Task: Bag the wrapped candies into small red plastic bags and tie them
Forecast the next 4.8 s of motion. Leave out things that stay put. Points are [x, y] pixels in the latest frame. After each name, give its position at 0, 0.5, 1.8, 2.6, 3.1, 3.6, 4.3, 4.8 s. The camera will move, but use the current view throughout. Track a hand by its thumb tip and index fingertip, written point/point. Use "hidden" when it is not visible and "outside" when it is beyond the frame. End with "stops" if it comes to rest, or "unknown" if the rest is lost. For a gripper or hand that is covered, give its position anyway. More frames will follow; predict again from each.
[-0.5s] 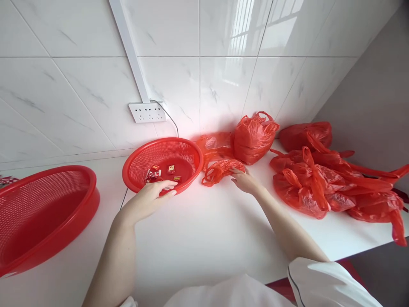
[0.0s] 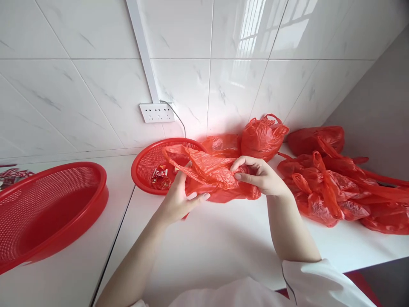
small red plastic bag: [216, 177] [203, 186] [204, 217] [189, 215] stops
red plastic colander basket: [165, 165] [165, 165] [165, 165] [173, 166] [166, 158] [174, 155] [174, 152] [174, 149]
left hand: [209, 191]/[198, 165] [193, 187]/[191, 194] [186, 227]/[193, 207] [171, 187]/[181, 197] [174, 194]/[176, 191] [175, 196]/[179, 191] [173, 196]/[175, 189] [174, 196]/[176, 188]
right hand: [235, 177]/[232, 173] [245, 165]/[238, 161] [212, 209]/[205, 213] [212, 205]/[200, 194] [204, 202]/[189, 196] [203, 194]/[197, 192] [195, 193]/[184, 193] [192, 189]/[185, 184]

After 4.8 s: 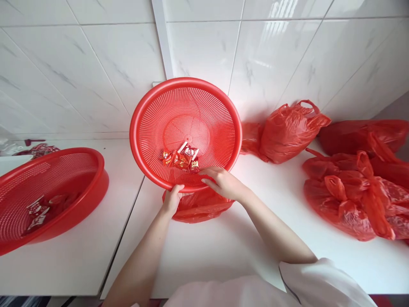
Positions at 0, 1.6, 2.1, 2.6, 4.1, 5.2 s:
red plastic colander basket: [186, 135] hidden [190, 134] [210, 139] [199, 138] [200, 139]
gold wrapped candy: [194, 165] hidden [203, 186] hidden hidden hidden
red-orange snack packet: hidden hidden [194, 171] hidden [196, 178] [211, 168]
right hand: [204, 180]/[197, 174] [198, 187]/[190, 184] [201, 178]/[197, 178] [197, 183]/[191, 169] [198, 196]/[195, 174] [212, 163]/[209, 168]

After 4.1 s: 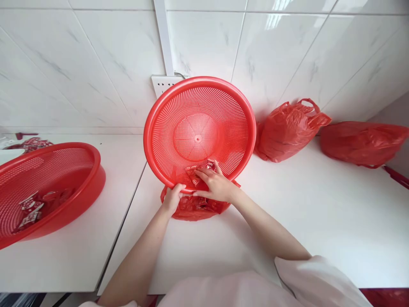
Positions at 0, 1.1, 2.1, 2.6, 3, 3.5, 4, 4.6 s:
red plastic colander basket: [199, 135] [200, 136] [203, 137] [191, 132] [181, 126] [166, 119] [194, 132] [200, 135]
red-orange snack packet: [195, 175] [211, 165] [210, 168] [209, 168] [207, 177] [197, 204] stops
red and white wrapped candy: [212, 163] [212, 163] [212, 163] [212, 163] [212, 163] [212, 163] [191, 172] [190, 177]
right hand: [196, 193]/[194, 171] [212, 160]/[209, 166] [213, 161]/[211, 156] [212, 161]/[212, 160] [205, 175]/[209, 168] [204, 171]/[202, 168] [197, 194]/[193, 176] [191, 196]/[189, 172]

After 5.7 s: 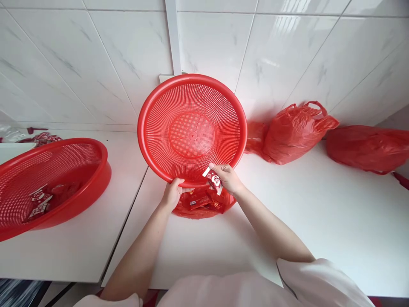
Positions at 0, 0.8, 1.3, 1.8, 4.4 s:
red plastic colander basket: [192, 130] [196, 130] [193, 129] [175, 126] [41, 192]
red and white wrapped candy: [213, 179] [228, 180] [224, 178] [205, 187] [205, 187]
left hand: [185, 179]/[188, 175] [186, 180]/[189, 176] [184, 179]/[187, 174] [176, 174]/[178, 172] unknown
right hand: [211, 163]/[209, 179] [223, 155]/[227, 181] [223, 156]/[220, 178] [219, 173]/[212, 166] unknown

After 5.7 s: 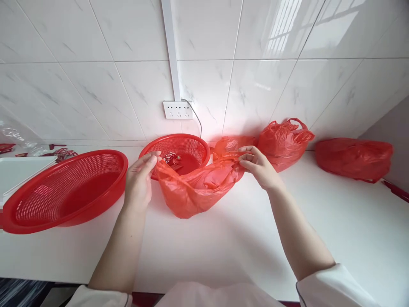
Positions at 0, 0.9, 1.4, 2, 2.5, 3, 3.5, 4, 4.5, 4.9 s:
small red plastic bag: [197, 188] [198, 195] [198, 190] [204, 192] [199, 190] [213, 189] [221, 199] [323, 199] [354, 195] [354, 195]
small red plastic bag: [231, 148] [231, 148] [231, 148] [231, 148] [231, 148] [231, 148] [231, 148] [231, 148] [231, 150] [227, 156]
left hand: [157, 159]/[159, 155] [206, 172]/[204, 188] [192, 156]/[204, 155] [200, 190]/[212, 185] [195, 178]/[200, 176] [171, 188]/[170, 186] [181, 187]/[180, 196] [194, 198]/[190, 206] [193, 197]/[190, 207] [196, 201]/[194, 206]
right hand: [238, 164]/[236, 154] [210, 175]/[202, 165] [222, 159]/[223, 161] [211, 166]/[198, 162] [211, 170]/[207, 166] [249, 171]/[246, 172] [221, 198]/[216, 181] [325, 187]/[320, 180] [242, 162]/[244, 158] [243, 156]/[246, 159]

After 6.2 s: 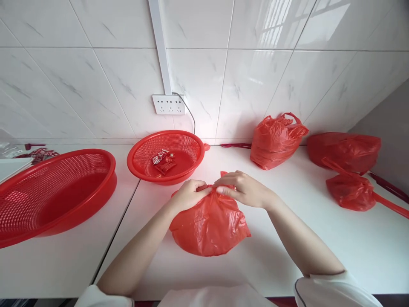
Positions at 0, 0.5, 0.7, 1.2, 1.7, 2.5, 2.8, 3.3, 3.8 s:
small red plastic bag: [208, 222] [201, 221] [191, 210] [170, 195] [200, 205] [199, 207] [197, 206] [197, 205] [204, 215]
small dark red wrapped candy: [226, 183] [221, 183] [226, 151] stops
left hand: [213, 188]/[204, 198] [204, 188]/[204, 191] [197, 189]/[196, 193] [197, 203]/[200, 209] [177, 221]/[180, 201] [182, 218]/[191, 213] [178, 211]/[198, 194] [181, 220]/[192, 194] [172, 173]/[181, 178]
right hand: [220, 189]/[216, 188] [218, 184]/[214, 182] [220, 154]/[221, 152] [207, 197]/[206, 199] [236, 193]/[226, 182] [217, 201]/[213, 204] [217, 213]/[201, 188] [218, 215]/[206, 187] [214, 183]/[206, 178]

